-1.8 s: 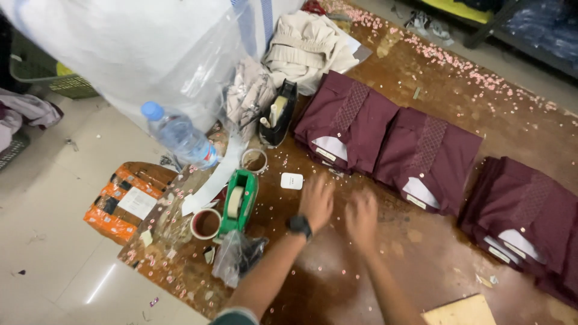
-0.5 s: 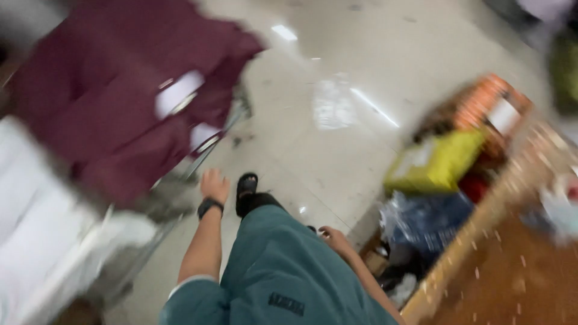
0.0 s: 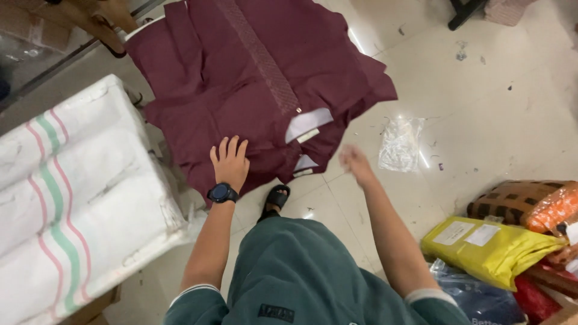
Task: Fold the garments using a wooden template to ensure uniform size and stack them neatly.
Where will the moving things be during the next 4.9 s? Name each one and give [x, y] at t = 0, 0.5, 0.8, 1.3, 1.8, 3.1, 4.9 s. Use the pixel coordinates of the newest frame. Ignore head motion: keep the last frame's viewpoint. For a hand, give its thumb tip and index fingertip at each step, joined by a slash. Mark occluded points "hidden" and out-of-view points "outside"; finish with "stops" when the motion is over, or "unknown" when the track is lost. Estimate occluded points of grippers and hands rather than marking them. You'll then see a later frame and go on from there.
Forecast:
maroon shirt with patterned placket: [257, 81] [265, 95] [380, 183] outside outside outside outside
left hand: [243, 159]/[247, 143] [293, 195]/[296, 194] [358, 248]/[350, 246] outside outside outside outside
right hand: [347, 153]/[347, 149] [410, 156]/[414, 152] [414, 313]/[416, 309] outside outside outside outside

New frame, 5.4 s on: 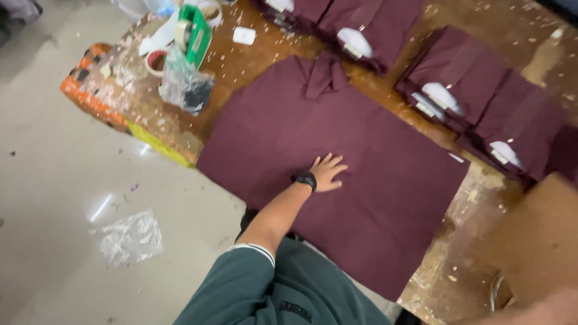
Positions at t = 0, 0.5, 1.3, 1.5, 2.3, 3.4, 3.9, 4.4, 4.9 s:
maroon shirt with patterned placket: [339, 172] [351, 160] [351, 160] [351, 160] [337, 202] [350, 157] [361, 152] [364, 152] [334, 166]
square wooden template board: [533, 239] [311, 169] [265, 131] [263, 124] stops
left hand: [338, 183]/[345, 166] [211, 150]/[211, 139] [201, 122]/[201, 117] [183, 145]/[185, 143] [208, 165]/[205, 145] [285, 179]/[297, 162] [306, 122]/[316, 115] [311, 69]/[312, 66] [253, 119]/[253, 122]
right hand: outside [350, 171]/[355, 171] [346, 245]/[359, 246] [353, 277]/[353, 286] [387, 299]/[391, 295] [321, 210]/[332, 198] [429, 196]/[441, 192] [439, 162]/[443, 155] [398, 243]/[404, 241]

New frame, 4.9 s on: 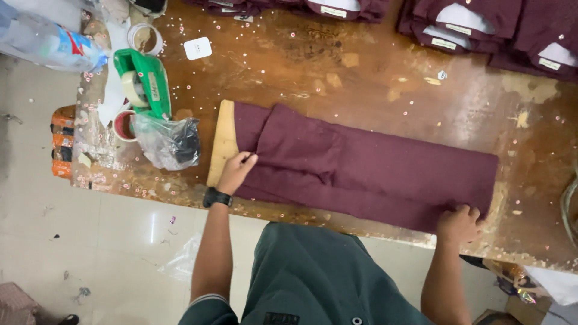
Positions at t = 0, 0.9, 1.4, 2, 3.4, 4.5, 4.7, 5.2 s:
maroon shirt with patterned placket: [361, 167] [354, 187] [361, 176] [360, 177] [317, 184] [253, 163] [245, 173] [289, 177]
square wooden template board: [223, 143] [223, 143] [223, 143] [223, 143] [223, 143] [213, 146] [217, 143] [331, 211]
left hand: [256, 156]/[256, 155] [311, 192]/[314, 175] [412, 218]/[422, 204] [456, 238]/[455, 229] [393, 239]/[374, 215] [224, 189]/[224, 191] [217, 206]/[215, 205] [287, 233]/[281, 224]
right hand: [454, 211]/[458, 205] [345, 172]/[350, 159] [507, 223]/[519, 223] [478, 194]/[480, 180] [411, 196]/[404, 192] [251, 129]/[260, 109] [263, 124]/[266, 110] [351, 155]/[335, 153]

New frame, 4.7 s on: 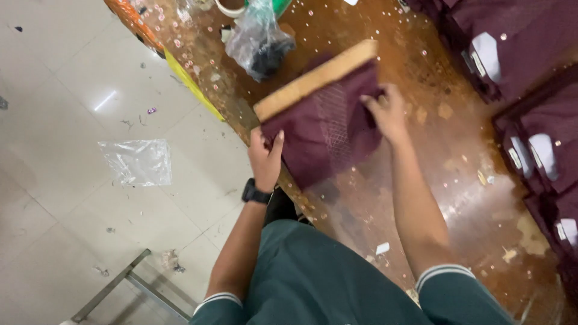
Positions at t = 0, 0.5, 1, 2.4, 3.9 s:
maroon shirt with patterned placket: [323, 126] [340, 160] [335, 151] [344, 146] [464, 307]
square wooden template board: [316, 81] [341, 212] [340, 197] [368, 253] [439, 162]
left hand: [278, 134]/[271, 132] [293, 204]/[297, 194] [300, 187]/[292, 179] [295, 167]/[290, 166] [439, 284]/[444, 272]
right hand: [365, 100]/[376, 91] [395, 184]/[387, 172] [377, 163]/[385, 152] [388, 295]/[384, 296] [464, 322]/[461, 316]

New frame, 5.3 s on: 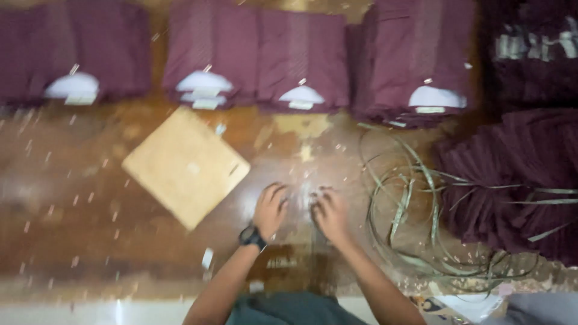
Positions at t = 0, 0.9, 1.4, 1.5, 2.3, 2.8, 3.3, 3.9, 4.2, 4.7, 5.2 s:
maroon shirt with patterned placket: hidden outside outside outside outside outside outside [33, 306] [5, 237] [70, 219] [87, 215]
left hand: [287, 202]/[286, 189] outside outside outside outside outside outside [54, 291]/[66, 279] outside [37, 203]/[35, 188] [76, 201]/[67, 185]
right hand: [316, 208]/[317, 199] outside outside outside outside outside [281, 315]/[279, 305] [95, 155]/[80, 153] [18, 209]/outside [163, 224]/[179, 208] [208, 216]/[216, 200]

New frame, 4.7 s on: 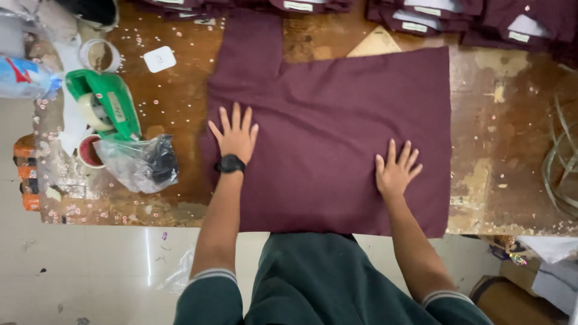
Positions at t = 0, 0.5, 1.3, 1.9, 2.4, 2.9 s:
maroon shirt with patterned placket: [330, 144] [353, 141] [345, 142] [355, 153] [325, 178] [325, 178]
square wooden template board: [375, 44] [375, 44] [375, 44] [505, 100] [505, 125] [248, 154]
left hand: [257, 127]/[251, 110] [299, 127]/[294, 109] [371, 141]/[369, 123] [373, 147]/[367, 126] [261, 194]/[260, 184] [186, 203]/[181, 193]
right hand: [379, 157]/[394, 142] [425, 152]/[442, 137] [435, 96]/[438, 96] [556, 118]/[570, 103] [546, 144]/[567, 133] [286, 136]/[294, 122]

